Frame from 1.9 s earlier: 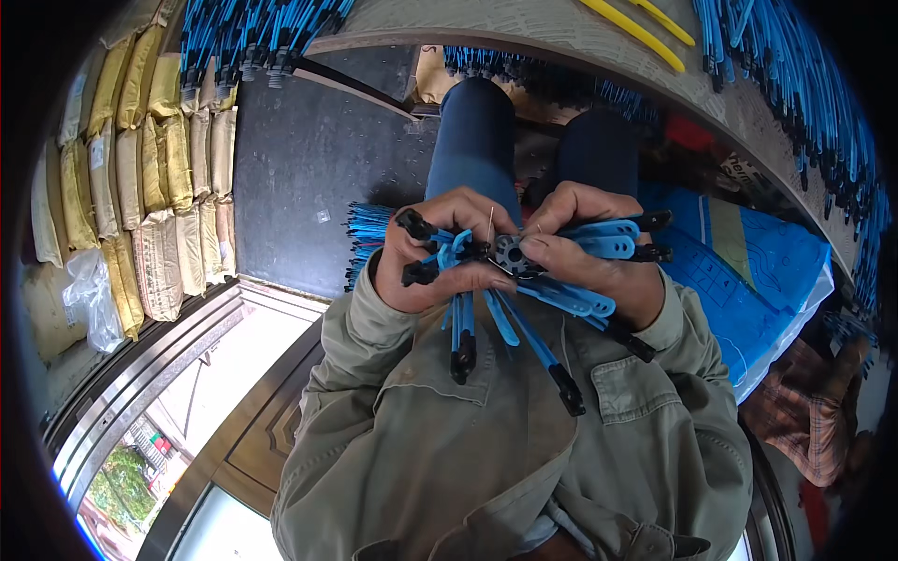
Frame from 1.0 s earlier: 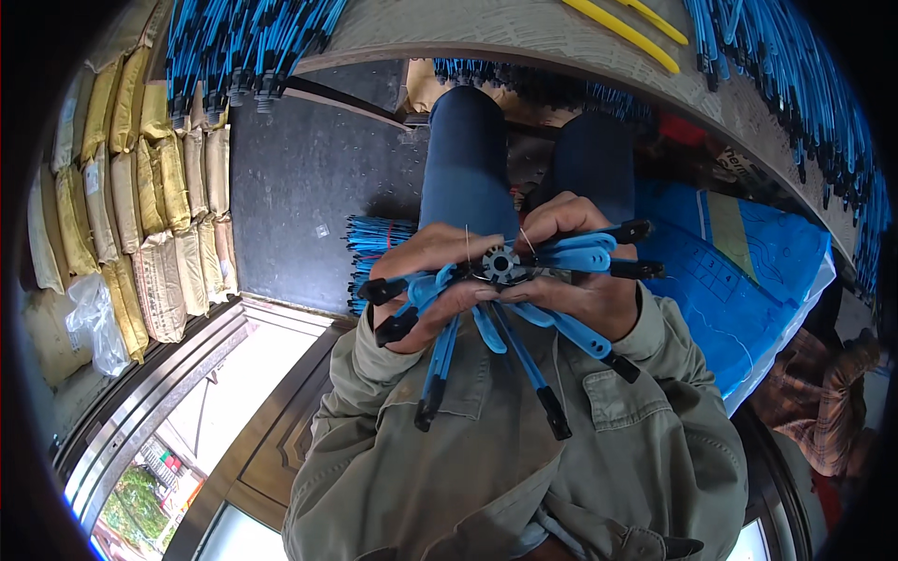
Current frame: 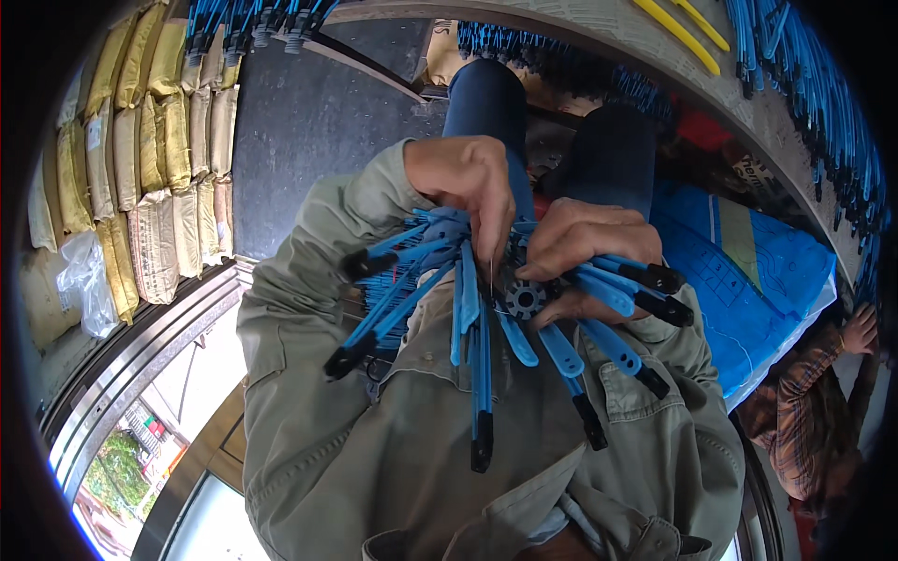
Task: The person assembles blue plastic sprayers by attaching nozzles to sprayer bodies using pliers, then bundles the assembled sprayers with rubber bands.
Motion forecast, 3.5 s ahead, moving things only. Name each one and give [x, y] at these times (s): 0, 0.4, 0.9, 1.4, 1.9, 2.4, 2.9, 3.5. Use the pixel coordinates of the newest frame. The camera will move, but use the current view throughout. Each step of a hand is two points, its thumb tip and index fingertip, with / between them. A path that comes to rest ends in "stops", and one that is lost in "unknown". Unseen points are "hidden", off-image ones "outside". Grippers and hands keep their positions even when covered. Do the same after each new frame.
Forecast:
blue rib assembly with gray hub: [516, 299] [510, 294] [504, 292] [491, 303] [500, 260] [475, 189] [519, 208] [504, 233]
left hand: [467, 235]/[485, 257] [452, 290]/[479, 280] [467, 306]/[467, 286] [461, 304]/[459, 282] [477, 260]/[495, 237] [357, 290]/[344, 234] [494, 235]/[506, 176] [510, 262]/[509, 199]

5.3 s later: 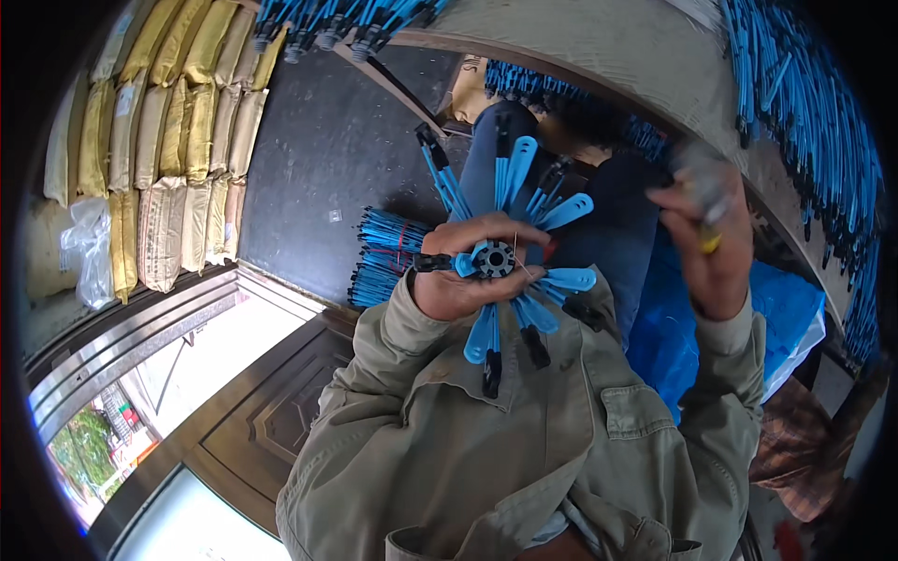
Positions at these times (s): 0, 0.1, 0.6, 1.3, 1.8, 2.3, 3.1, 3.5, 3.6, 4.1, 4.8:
blue rib assembly with gray hub: [492, 261] [504, 266] [500, 263] [508, 289] [495, 263] [494, 282] [469, 243] [484, 258] [479, 255] [484, 248] [495, 246]
yellow-handled pliers: [706, 201] [635, 231] [611, 237] [593, 311] [596, 245] [594, 302] [578, 253] [580, 279] [576, 275] [578, 247] [586, 243]
left hand: [535, 276]/[534, 242] [543, 284]/[542, 249] [544, 294]/[537, 238] [533, 336]/[561, 266] [545, 301]/[549, 225] [522, 332]/[556, 266] [515, 295]/[524, 220] [514, 319]/[538, 249] [515, 312]/[527, 241] [534, 293]/[520, 220] [545, 287]/[535, 222]
right hand: [683, 169]/[689, 151] [660, 194]/[656, 165] [630, 219]/[619, 190] [632, 335]/[629, 304] [636, 234]/[629, 214] [626, 326]/[598, 282] [617, 311]/[621, 242] [662, 318]/[612, 288] [636, 333]/[599, 291] [624, 249]/[615, 215] [607, 256]/[629, 241]

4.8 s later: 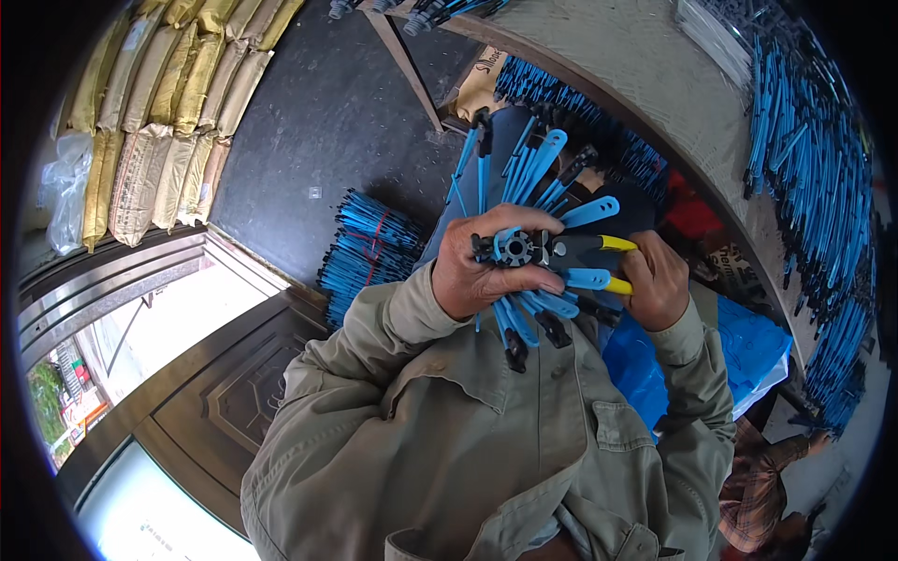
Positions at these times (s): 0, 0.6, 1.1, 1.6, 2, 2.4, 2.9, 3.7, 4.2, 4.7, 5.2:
blue rib assembly with gray hub: [512, 248] [523, 266] [346, 51] outside hidden hidden hidden hidden hidden hidden hidden
yellow-handled pliers: [592, 259] [627, 287] [710, 153] [688, 108] [700, 120] stops
bunch of blue ribs with black tips: hidden hidden hidden hidden hidden hidden hidden [783, 108] [773, 48] [700, 57] [654, 88]
left hand: [554, 296]/[556, 232] [538, 328]/[554, 266] [337, 41]/[357, 13] outside unknown
right hand: [605, 275]/[630, 265] [658, 322]/[666, 294] [698, 198]/[716, 187] [688, 148]/[713, 136] [770, 134]/[774, 131] [745, 84]/[750, 91] [754, 108]/[762, 102] [804, 106]/[803, 102] [758, 116]/[780, 90] [707, 137]/[737, 112] [747, 111]/[748, 114]

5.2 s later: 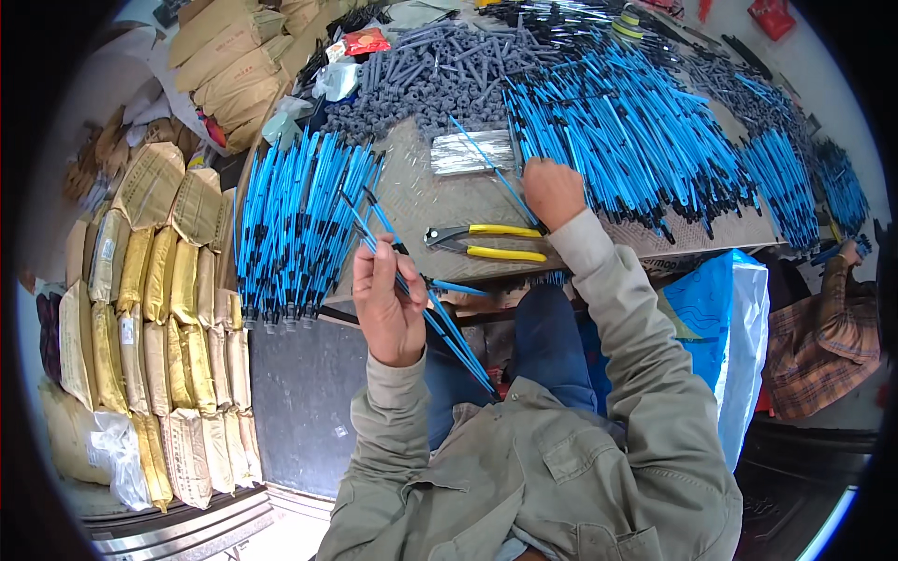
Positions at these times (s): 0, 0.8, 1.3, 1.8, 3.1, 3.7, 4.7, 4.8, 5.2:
bunch of blue ribs with black tips: [414, 288] [430, 247] [423, 274] [461, 296] [480, 302] [441, 296] [398, 262] [420, 257] [446, 264]
left hand: [377, 249]/[390, 238] [399, 207]/[413, 196] [393, 217]/[400, 211] [428, 249]/[468, 249] [473, 260]/[494, 264] [424, 256]/[426, 254] [393, 225]/[382, 206] [425, 231]/[411, 206] [437, 234]/[422, 209]
right hand: [528, 172]/[532, 172] [507, 272]/[506, 258] [537, 182]/[544, 176] [573, 98]/[588, 100] [619, 187]/[615, 180] [670, 87]/[674, 91] [545, 279]/[545, 263] [547, 252]/[546, 240] [481, 288]/[485, 276]

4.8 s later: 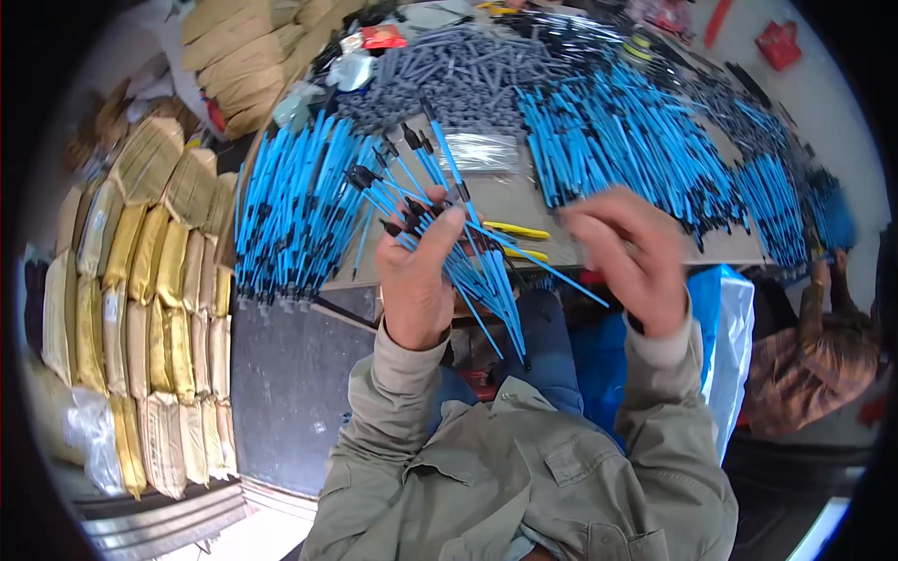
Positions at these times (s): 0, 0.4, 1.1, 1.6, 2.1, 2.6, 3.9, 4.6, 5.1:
bunch of blue ribs with black tips: [442, 241] [467, 251] [453, 256] [502, 281] [473, 223] [479, 231] [447, 237] [461, 253] [525, 288]
left hand: [452, 216]/[438, 192] [462, 220]/[449, 196] [423, 250]/[431, 222] [502, 245]/[507, 224] [470, 181]/[475, 170] [457, 202]/[458, 185] [450, 208]/[457, 193] [472, 245]/[475, 221] [544, 319]/[550, 298]
right hand: [566, 245]/[565, 235] [498, 277]/[501, 267] [668, 124]/[675, 126] [684, 86]/[692, 93] [541, 253]/[553, 254] [672, 130]/[680, 134] [566, 241]/[578, 230] [525, 269]/[529, 242] [531, 301]/[526, 285]

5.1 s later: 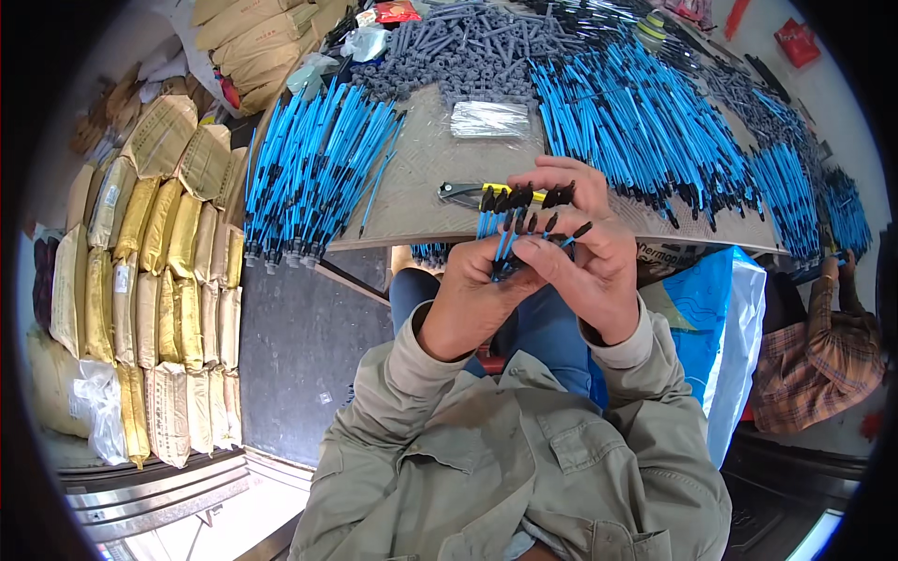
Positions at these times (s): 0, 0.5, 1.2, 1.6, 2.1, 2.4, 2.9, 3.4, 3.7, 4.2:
yellow-handled pliers: [491, 195] [491, 195] [491, 195] [491, 195] [491, 195] [491, 195] [488, 201] [567, 187] stops
bunch of blue ribs with black tips: [522, 238] [523, 234] [486, 226] [490, 248] [443, 199] [461, 205] [405, 240] [483, 284] [445, 227] [445, 359]
left hand: [542, 273]/[548, 251] [545, 270]/[545, 255] [481, 228]/[503, 224] [508, 246]/[517, 235] [445, 174]/[449, 161] [465, 182]/[464, 167] [407, 255]/[408, 231] [540, 311]/[556, 280] [505, 217]/[519, 197] [427, 279]/[510, 318]
right hand: [527, 250]/[522, 232] [529, 227]/[540, 221] [670, 103]/[683, 104] [678, 55]/[688, 60] [665, 176]/[667, 163] [538, 222]/[541, 207] [492, 216]/[493, 187] [563, 232]/[470, 220] [530, 285]/[458, 309] [548, 318]/[468, 256]

